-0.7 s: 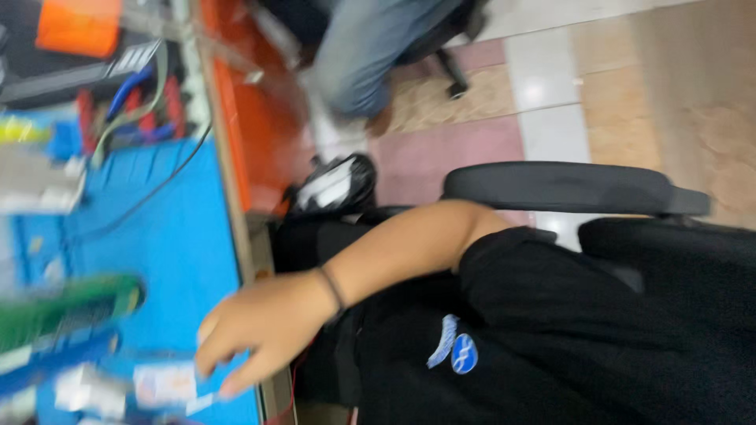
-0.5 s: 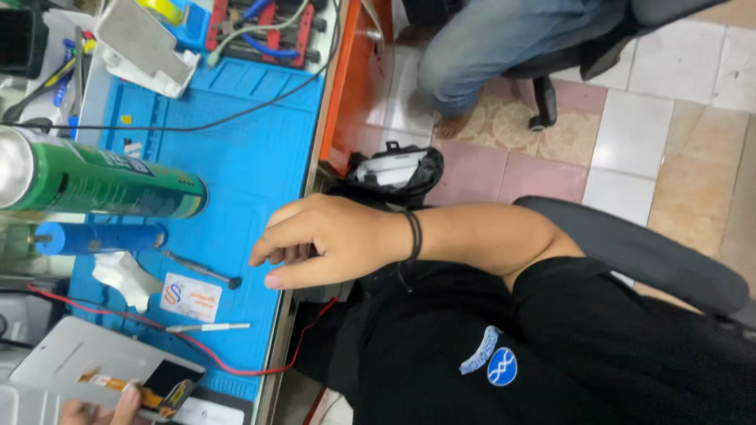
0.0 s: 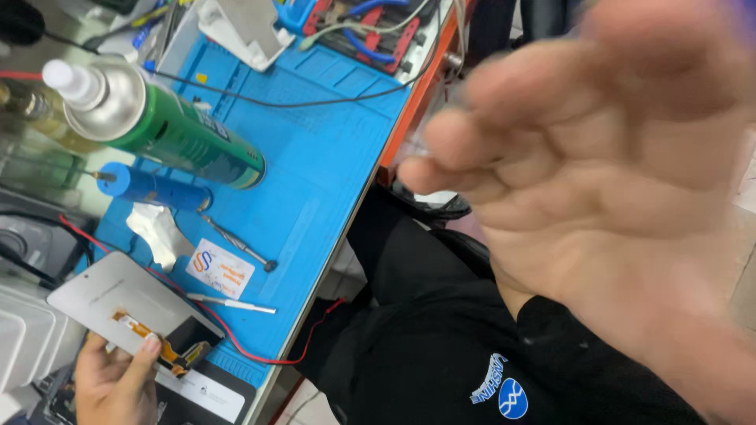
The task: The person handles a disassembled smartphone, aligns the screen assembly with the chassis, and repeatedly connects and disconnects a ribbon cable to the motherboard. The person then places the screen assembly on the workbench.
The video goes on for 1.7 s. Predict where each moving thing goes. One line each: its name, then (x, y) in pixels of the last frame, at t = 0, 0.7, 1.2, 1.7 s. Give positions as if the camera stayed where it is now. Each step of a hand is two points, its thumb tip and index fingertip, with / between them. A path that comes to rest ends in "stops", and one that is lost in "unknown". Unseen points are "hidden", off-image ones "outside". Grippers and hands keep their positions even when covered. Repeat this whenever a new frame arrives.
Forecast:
smartphone screen assembly with orange ribbon cable: (136, 312) (154, 301) (111, 316) (125, 329)
left hand: (153, 344)/(126, 307) (166, 327)/(141, 299) (140, 344)/(109, 326) (144, 361)/(127, 323)
right hand: (619, 247)/(532, 121) (509, 168)/(471, 110) (487, 211)/(421, 129) (322, 280)/(301, 261)

